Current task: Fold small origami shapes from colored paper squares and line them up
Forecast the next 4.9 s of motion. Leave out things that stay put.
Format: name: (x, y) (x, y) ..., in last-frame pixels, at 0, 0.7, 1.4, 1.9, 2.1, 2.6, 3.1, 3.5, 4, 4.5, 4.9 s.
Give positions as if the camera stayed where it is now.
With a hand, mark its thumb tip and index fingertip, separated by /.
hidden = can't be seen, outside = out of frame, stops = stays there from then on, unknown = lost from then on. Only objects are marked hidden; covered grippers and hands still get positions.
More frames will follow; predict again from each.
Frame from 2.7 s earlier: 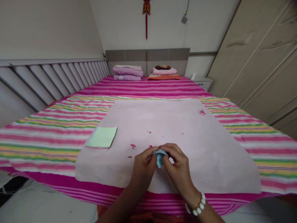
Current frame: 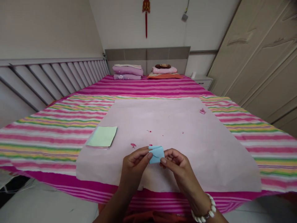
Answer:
light blue folded origami paper: (156, 155) (159, 163) (156, 162) (156, 169) (158, 171) (161, 172) (161, 172) (161, 172) (157, 174) (159, 165) (161, 163)
left hand: (152, 154)/(154, 150) (156, 158)/(155, 155) (155, 157)/(156, 155) (157, 160)/(155, 159) (158, 163)/(157, 161) (159, 163)/(157, 162) (158, 163)/(158, 162) (159, 164)/(159, 162) (158, 163)/(152, 162) (156, 163)/(153, 156) (155, 166)/(156, 164)
right hand: (162, 159)/(163, 157) (160, 161)/(163, 159) (159, 160)/(162, 163) (161, 158)/(161, 157) (161, 159)/(161, 161) (160, 159)/(163, 163) (160, 159)/(162, 163) (160, 158)/(161, 163) (158, 165)/(161, 162) (162, 155)/(163, 157) (164, 152)/(165, 155)

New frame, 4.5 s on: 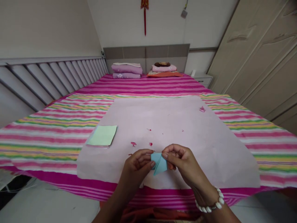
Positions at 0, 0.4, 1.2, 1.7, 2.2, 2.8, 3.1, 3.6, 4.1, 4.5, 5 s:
light blue folded origami paper: (159, 163) (160, 161) (160, 157) (158, 157) (158, 155) (160, 153) (158, 156) (159, 159) stops
left hand: (156, 161)/(152, 154) (155, 164)/(156, 162) (156, 165)/(154, 162) (155, 160)/(146, 152) (157, 161)/(149, 154) (151, 157)/(146, 149) (153, 156)/(159, 144) (154, 156)/(159, 151) (153, 153)/(154, 151) (160, 159)/(156, 154) (157, 154)/(156, 156)
right hand: (161, 153)/(163, 155) (163, 150)/(164, 153) (164, 148)/(165, 151) (159, 157)/(161, 146) (157, 156)/(159, 158) (158, 155)/(160, 160) (156, 161)/(157, 164) (156, 162)/(158, 165) (158, 160)/(160, 165) (158, 160)/(160, 165) (157, 161)/(161, 167)

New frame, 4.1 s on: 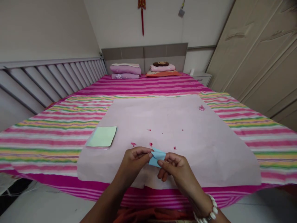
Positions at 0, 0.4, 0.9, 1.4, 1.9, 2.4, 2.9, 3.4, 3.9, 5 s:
left hand: (153, 153)/(154, 151) (160, 159)/(156, 154) (157, 154)/(156, 156) (158, 159)/(155, 144) (156, 154)/(153, 156) (158, 154)/(153, 163) (159, 160)/(152, 169) (159, 174)/(153, 153) (154, 168)/(152, 163) (150, 164)/(149, 165)
right hand: (158, 160)/(160, 165) (157, 160)/(160, 165) (157, 161)/(161, 167) (158, 162)/(162, 168) (155, 165)/(158, 173) (156, 163)/(158, 173) (163, 162)/(164, 160) (168, 155)/(168, 162) (168, 153)/(167, 159) (163, 159)/(165, 160)

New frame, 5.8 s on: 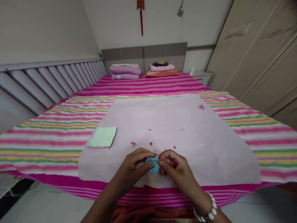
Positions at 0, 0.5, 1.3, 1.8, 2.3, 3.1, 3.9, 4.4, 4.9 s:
light blue folded origami paper: (153, 165) (153, 167) (152, 168) (153, 164) (154, 161) (156, 158) (155, 158) (156, 166) (157, 166)
left hand: (153, 165)/(157, 154) (154, 159)/(154, 158) (153, 157)/(153, 158) (152, 152)/(149, 148) (150, 150)/(148, 144) (155, 160)/(148, 153) (156, 160)/(155, 162) (158, 166)/(158, 166) (156, 167)/(159, 167)
right hand: (158, 161)/(160, 163) (157, 160)/(160, 163) (154, 161)/(157, 168) (152, 165)/(152, 177) (155, 163)/(154, 174) (156, 163)/(156, 177) (155, 164)/(155, 174) (160, 167)/(161, 164) (162, 165)/(163, 165)

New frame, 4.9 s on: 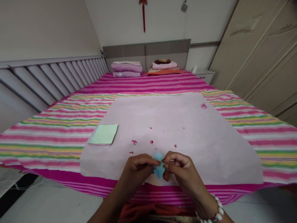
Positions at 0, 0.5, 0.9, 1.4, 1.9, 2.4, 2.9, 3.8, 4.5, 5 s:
light blue folded origami paper: (158, 164) (158, 162) (159, 160) (160, 158) (160, 158) (159, 160) (160, 161) (158, 159) (159, 156) (156, 156)
left hand: (157, 165)/(160, 165) (160, 167)/(160, 166) (162, 167)/(159, 158) (160, 162)/(161, 161) (155, 161)/(151, 154) (157, 160)/(153, 157) (155, 162)/(154, 161) (157, 160)/(150, 162) (158, 158)/(151, 156) (159, 155)/(157, 162)
right hand: (163, 164)/(164, 163) (165, 163)/(163, 158) (161, 162)/(163, 153) (163, 159)/(166, 150) (164, 159)/(165, 151) (163, 166)/(163, 158) (166, 162)/(166, 161) (165, 160)/(163, 159) (160, 158)/(166, 151) (161, 157)/(164, 152)

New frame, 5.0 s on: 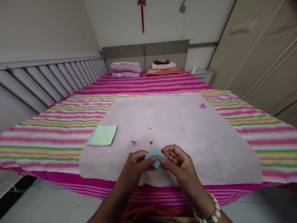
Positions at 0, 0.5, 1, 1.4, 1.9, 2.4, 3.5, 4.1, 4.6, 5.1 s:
light blue folded origami paper: (155, 157) (156, 156) (156, 154) (158, 150) (162, 160) (159, 157) (162, 164) (161, 161) (161, 164) (160, 164)
left hand: (158, 156)/(157, 163) (158, 159)/(157, 161) (155, 151)/(152, 158) (157, 152)/(155, 157) (161, 161)/(163, 165) (159, 159)/(158, 160) (158, 160)/(160, 162) (161, 162)/(158, 161) (161, 161)/(161, 166) (156, 158)/(152, 165)
right hand: (160, 158)/(163, 153) (161, 157)/(163, 149) (162, 155)/(163, 144) (165, 152)/(165, 139) (162, 159)/(159, 157) (160, 160)/(162, 161) (166, 161)/(165, 158) (162, 162)/(162, 160) (161, 161)/(164, 164) (164, 160)/(166, 162)

